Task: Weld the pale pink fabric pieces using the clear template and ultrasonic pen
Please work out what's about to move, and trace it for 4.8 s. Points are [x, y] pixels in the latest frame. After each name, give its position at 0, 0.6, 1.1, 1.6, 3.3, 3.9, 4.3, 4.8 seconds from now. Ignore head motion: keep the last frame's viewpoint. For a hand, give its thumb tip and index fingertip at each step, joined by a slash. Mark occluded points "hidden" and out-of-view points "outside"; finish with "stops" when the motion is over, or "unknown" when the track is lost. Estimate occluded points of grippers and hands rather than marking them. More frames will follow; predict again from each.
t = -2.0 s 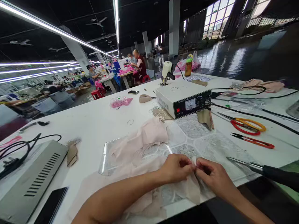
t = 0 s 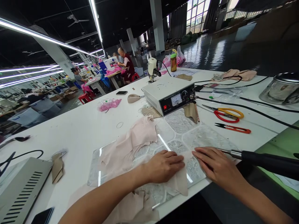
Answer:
black-handled ultrasonic pen: [260, 160] [260, 160] [260, 160] [260, 160] [238, 156] [237, 156] [237, 156] [233, 157]
pale pink fabric piece: [166, 180] [163, 178] [159, 174] [157, 172] [155, 175] stops
left hand: [179, 170]/[185, 166] [179, 170]/[187, 165] [178, 171]/[189, 160] [179, 171]/[190, 160] [179, 173]/[192, 165] stops
right hand: [201, 159]/[193, 154] [201, 158]/[193, 151] [201, 157]/[194, 150] [201, 157]/[194, 150] [237, 151]/[233, 141] [233, 151]/[230, 143] [233, 150]/[229, 144] [226, 150]/[225, 145]

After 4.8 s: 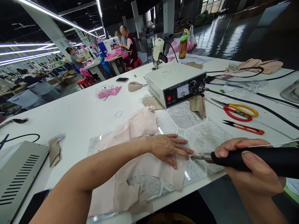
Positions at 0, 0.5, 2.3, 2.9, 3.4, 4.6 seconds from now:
pale pink fabric piece: [152, 166] [151, 166] [169, 168] [118, 183] [118, 189] [118, 189]
left hand: [177, 169]/[190, 162] [177, 170]/[190, 164] [153, 179]/[152, 173] outside/[81, 212] [131, 131]/[133, 125] [70, 205]/[79, 197]
right hand: [241, 154]/[240, 149] [240, 157]/[237, 151] [172, 161]/[181, 166] [127, 209]/[119, 208] [145, 123]/[144, 117] [131, 138]/[132, 136]

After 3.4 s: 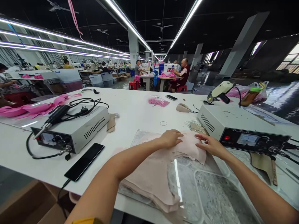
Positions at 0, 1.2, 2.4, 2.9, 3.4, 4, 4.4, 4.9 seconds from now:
pale pink fabric piece: [185, 144] [185, 144] [178, 142] [197, 171] [215, 196] [212, 197] [205, 200] [205, 200]
left hand: [182, 141]/[184, 137] [128, 163]/[130, 162] [176, 128]/[177, 130] [177, 167]/[181, 171] [184, 181]/[190, 188] [214, 180]/[212, 185] [244, 205]/[243, 203] [243, 203]/[241, 202]
right hand: [197, 143]/[194, 136] [184, 147]/[182, 145] [185, 136]/[182, 132] [240, 185]/[233, 185] outside [277, 217]/[265, 212] outside/[263, 223] [261, 213]/[260, 223]

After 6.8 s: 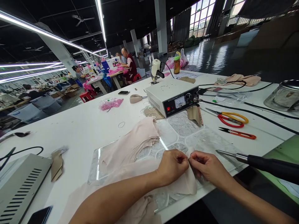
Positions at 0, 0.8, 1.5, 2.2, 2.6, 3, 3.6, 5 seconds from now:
pale pink fabric piece: [175, 183] [176, 179] [178, 180] [180, 180] [176, 177] [172, 179] [171, 174] [167, 176]
left hand: [184, 161]/[188, 164] [184, 156]/[185, 157] [184, 158]/[187, 158] [188, 157]/[191, 158] [184, 167]/[186, 160] [184, 171]/[190, 163] [187, 171]/[194, 160] [186, 173]/[196, 161]
right hand: [188, 159]/[191, 166] [194, 156]/[196, 159] [191, 154]/[193, 159] [197, 154]/[198, 157] [203, 152]/[195, 145] [207, 156]/[194, 151] [208, 154]/[196, 148] unknown

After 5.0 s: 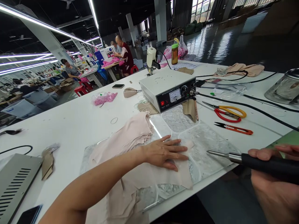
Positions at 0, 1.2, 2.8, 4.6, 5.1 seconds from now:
black-handled ultrasonic pen: hidden [232, 153] [256, 166] [251, 150] [245, 179]
pale pink fabric piece: [156, 174] [156, 174] [163, 178] [162, 174] [150, 192]
left hand: [176, 171]/[187, 159] [176, 171]/[188, 160] [170, 166]/[174, 158] [163, 158]/[161, 155] [169, 169]/[165, 172]

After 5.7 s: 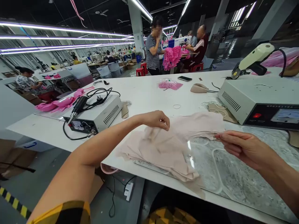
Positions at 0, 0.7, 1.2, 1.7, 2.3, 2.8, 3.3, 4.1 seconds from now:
pale pink fabric piece: [168, 140] [158, 141] [159, 149] stops
pale pink fabric piece: [196, 124] [196, 124] [196, 124] [195, 123] [196, 120] [194, 117] [176, 119] [191, 124]
left hand: [169, 131]/[168, 130] [159, 128]/[158, 127] [147, 145]/[148, 143] [180, 126]/[179, 128] [180, 123]/[180, 125] [184, 104]/[186, 106] [160, 105]/[158, 108] [177, 130]/[179, 128]
right hand: [220, 135]/[216, 137] [179, 136]/[180, 142] [195, 156]/[188, 153] [213, 128]/[209, 126] [216, 127]/[213, 128] [222, 113]/[222, 118] [201, 113]/[198, 114] [213, 127]/[210, 124]

